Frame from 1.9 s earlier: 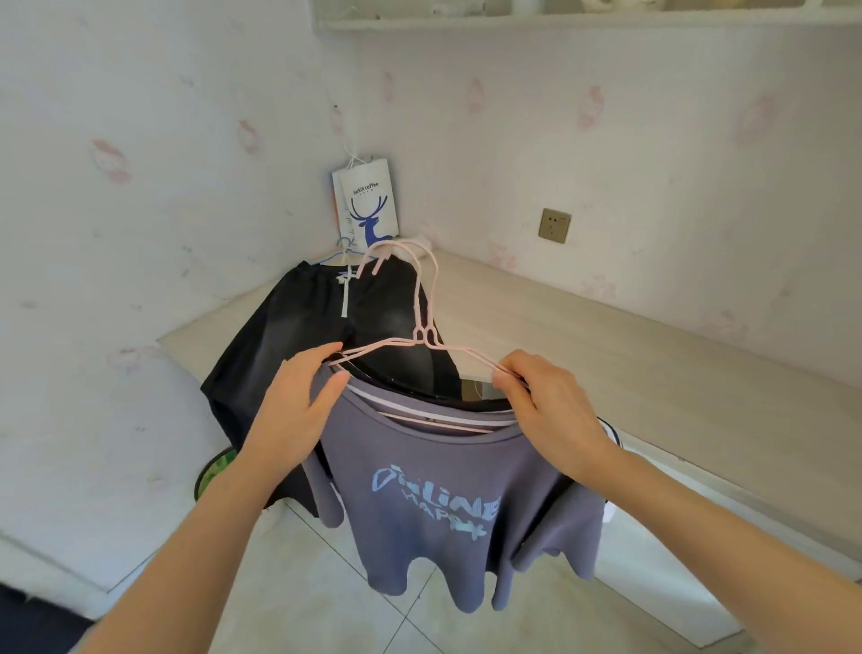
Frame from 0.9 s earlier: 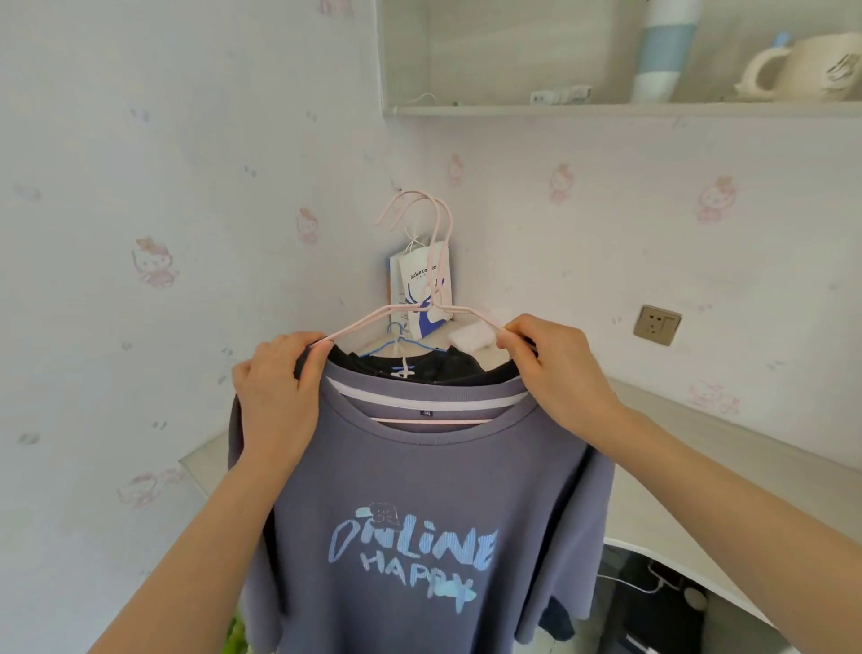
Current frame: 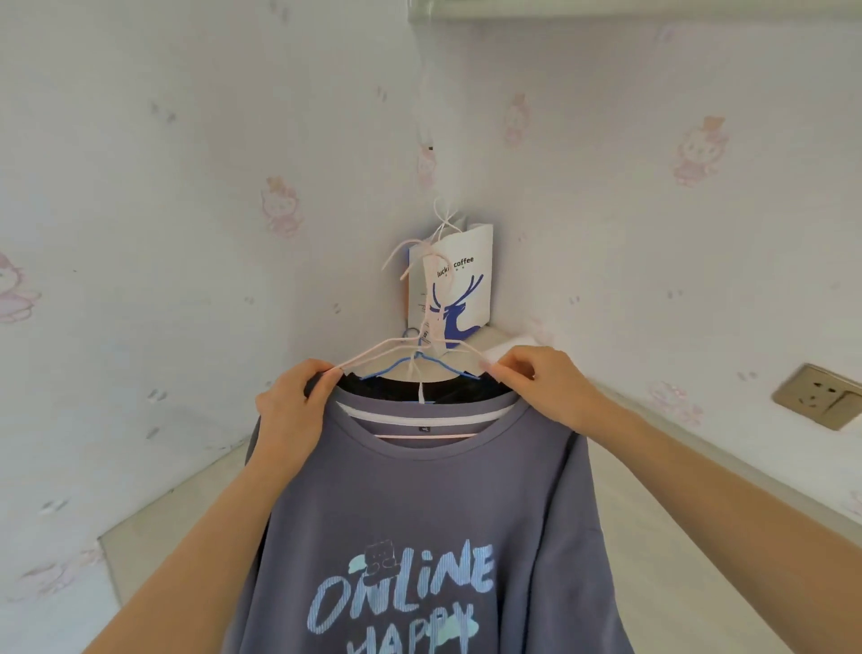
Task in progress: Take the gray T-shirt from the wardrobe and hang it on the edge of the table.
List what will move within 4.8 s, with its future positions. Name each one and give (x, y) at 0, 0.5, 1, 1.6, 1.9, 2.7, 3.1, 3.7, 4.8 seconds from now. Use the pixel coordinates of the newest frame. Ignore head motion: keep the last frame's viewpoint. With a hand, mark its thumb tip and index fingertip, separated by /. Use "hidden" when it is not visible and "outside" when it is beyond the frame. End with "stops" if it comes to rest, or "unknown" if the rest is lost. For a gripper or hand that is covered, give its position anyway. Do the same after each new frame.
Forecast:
gray T-shirt bunch on pink hangers: (420, 580) (418, 572) (426, 543) (428, 545) (427, 547) (420, 556) (420, 556) (430, 547) (430, 547)
left hand: (330, 366)/(344, 376) (355, 381)/(362, 382) (367, 354)/(370, 353) (367, 361)/(367, 363) (368, 365)/(366, 368) (381, 428)/(375, 408) (395, 510)/(391, 483) outside unknown
right hand: (490, 369)/(496, 383) (495, 382)/(504, 407) (482, 347)/(494, 362) (472, 353)/(481, 360) (470, 361)/(478, 366) (469, 406)/(476, 385) (472, 514)/(482, 481) outside unknown

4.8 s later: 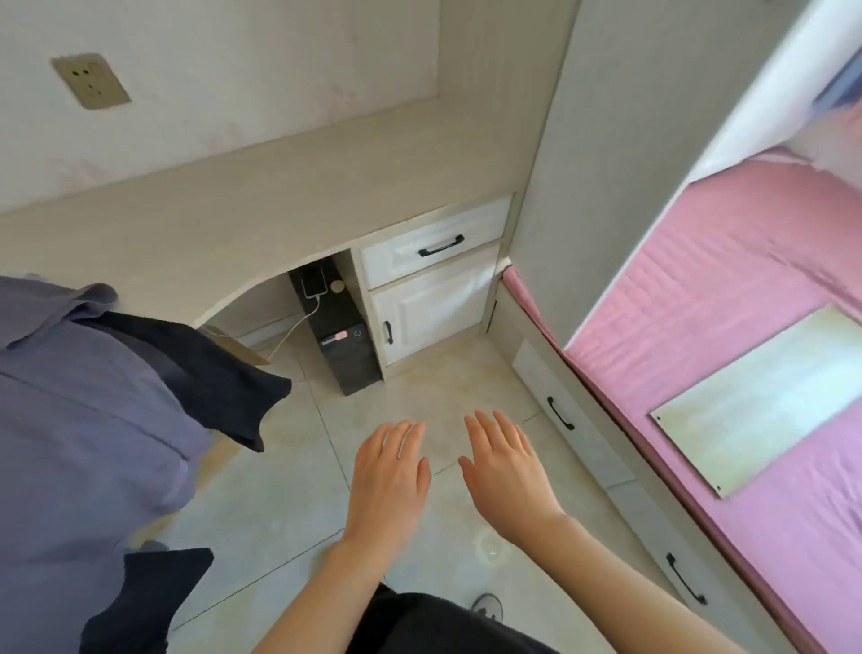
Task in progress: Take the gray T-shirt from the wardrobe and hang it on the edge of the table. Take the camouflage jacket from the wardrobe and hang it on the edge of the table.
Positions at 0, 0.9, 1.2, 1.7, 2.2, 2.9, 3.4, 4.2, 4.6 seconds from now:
camouflage jacket and white shirt on hangers: hidden hidden (626, 32) (626, 32) (626, 32) (626, 32) (626, 32) (617, 15) outside
left hand: (425, 459)/(420, 427) (680, 372)/(677, 353) (706, 311)/(710, 293) (731, 206)/(722, 195) (722, 90)/(718, 76) outside outside outside outside
right hand: (464, 471)/(478, 426) (734, 424)/(757, 400) (749, 338)/(771, 318) (756, 233)/(769, 215) (768, 95)/(770, 76) outside outside outside outside

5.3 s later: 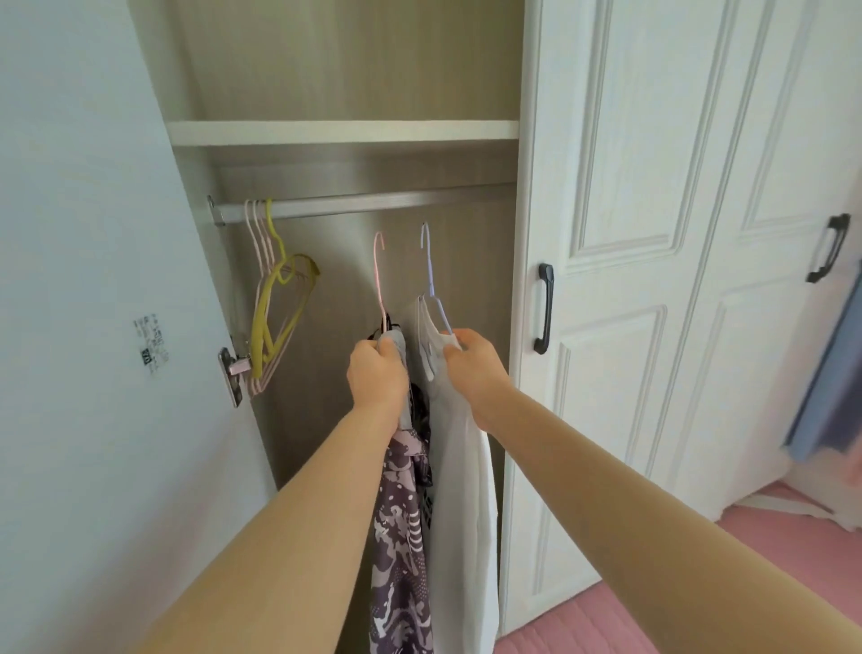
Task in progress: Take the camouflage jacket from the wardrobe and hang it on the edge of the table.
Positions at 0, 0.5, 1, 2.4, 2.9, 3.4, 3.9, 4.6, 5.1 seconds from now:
camouflage jacket and white shirt on hangers: (420, 499) outside outside hidden hidden hidden hidden hidden hidden
left hand: (379, 337)/(384, 352) (379, 520)/(399, 525) unknown
right hand: (457, 342)/(445, 343) (483, 528)/(461, 506) unknown

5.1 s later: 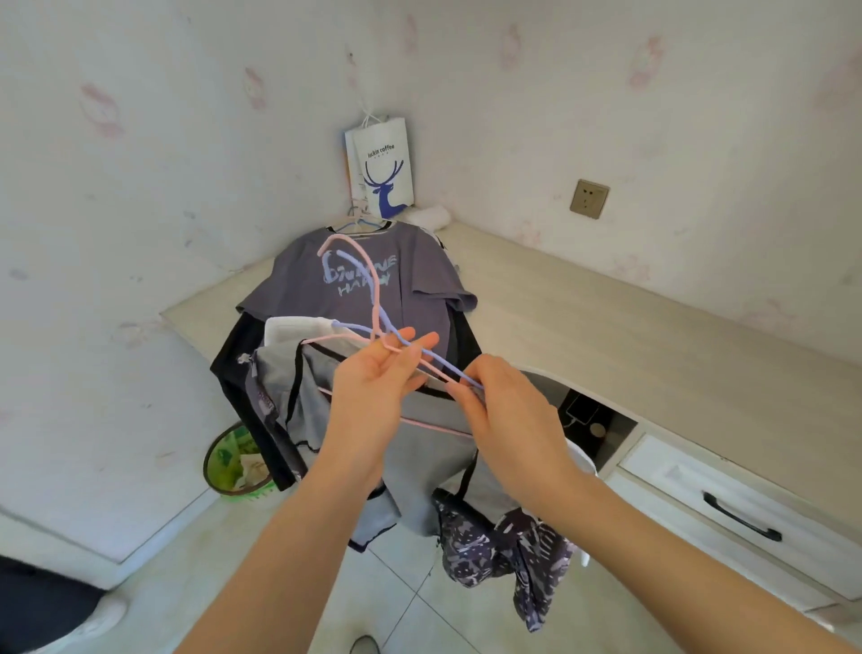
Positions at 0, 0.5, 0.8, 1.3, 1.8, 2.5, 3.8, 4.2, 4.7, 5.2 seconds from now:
camouflage jacket and white shirt on hangers: (418, 465) (326, 367) (304, 350) (292, 282) (323, 214) (355, 222) (357, 248) (364, 270) stops
left hand: (415, 346)/(430, 334) (291, 245)/(304, 239) (251, 250)/(249, 231) (215, 181)/(220, 184) (247, 125)/(250, 126) (306, 158)/(308, 163) (314, 189)/(314, 187) (327, 224)/(327, 224) (336, 236)/(330, 225) (346, 272)/(344, 260)
right hand: (449, 379)/(466, 391) (390, 268)/(402, 284) (371, 245)/(383, 263) (351, 174)/(371, 188) (389, 115)/(403, 124) (389, 145)/(398, 155) (387, 176)/(393, 186) (391, 214)/(396, 221) (391, 225)/(394, 219) (388, 253)/(396, 250)

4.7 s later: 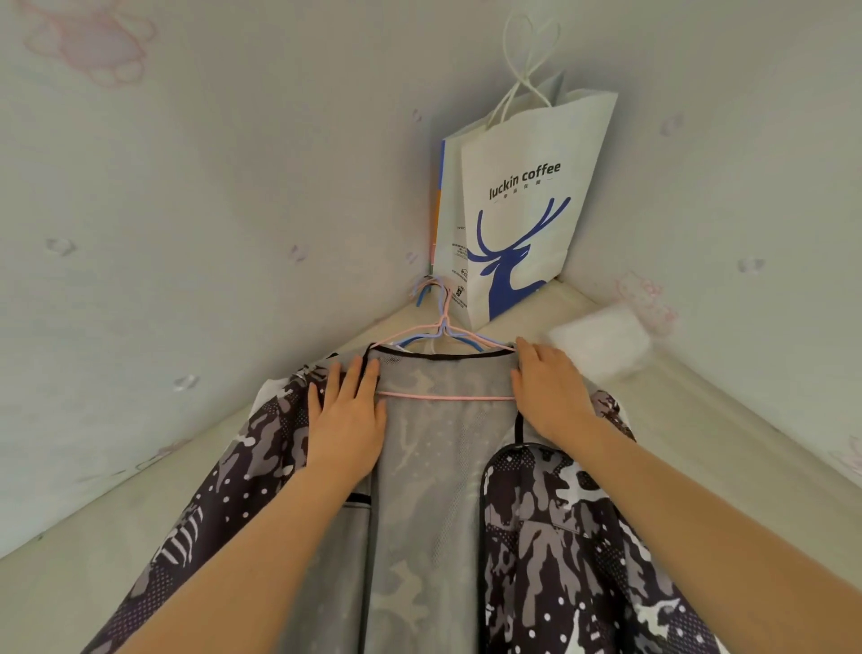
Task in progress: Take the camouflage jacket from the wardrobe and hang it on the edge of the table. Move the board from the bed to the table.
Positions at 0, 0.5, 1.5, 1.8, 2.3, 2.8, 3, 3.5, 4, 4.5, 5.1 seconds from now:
camouflage jacket and white shirt on hangers: (431, 526) (418, 598) outside outside outside hidden hidden hidden hidden hidden hidden
left hand: (380, 395)/(370, 355) (385, 562)/(387, 502) unknown
right hand: (514, 369)/(522, 342) (515, 574)/(533, 519) unknown

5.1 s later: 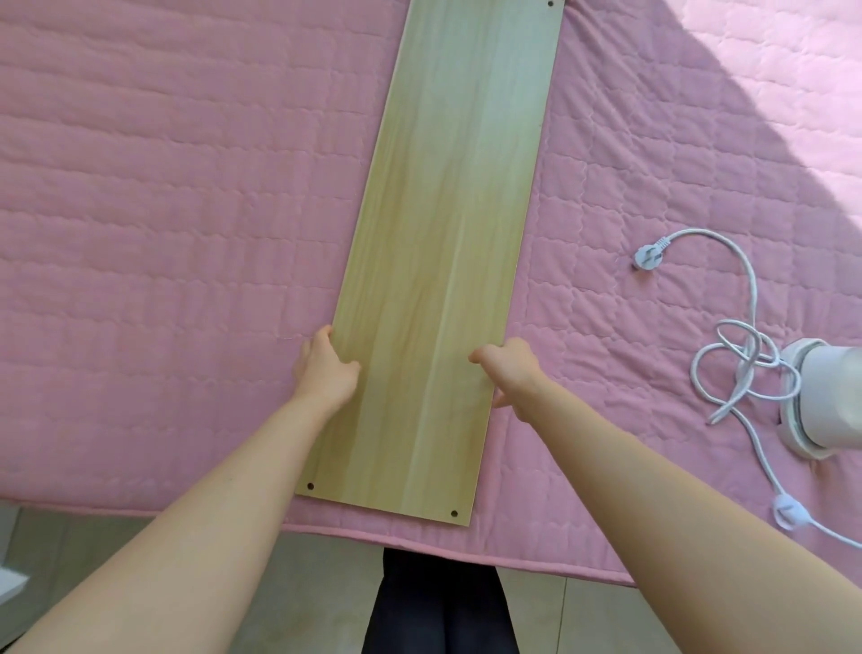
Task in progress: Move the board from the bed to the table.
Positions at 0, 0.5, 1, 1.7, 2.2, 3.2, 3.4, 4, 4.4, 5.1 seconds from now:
light wooden board: (438, 243) (406, 338) (411, 343) (370, 386) (390, 418) (394, 563) outside hidden hidden hidden
left hand: (352, 362)/(322, 326) (298, 437)/(285, 406) (341, 328)/(324, 310) (300, 366)/(286, 350) (344, 427)/(340, 387) outside outside unknown
right hand: (477, 357)/(481, 361) (444, 452)/(455, 455) (464, 340)/(479, 345) (436, 405)/(436, 387) (408, 362)/(353, 330) (470, 531)/(433, 560) outside unknown

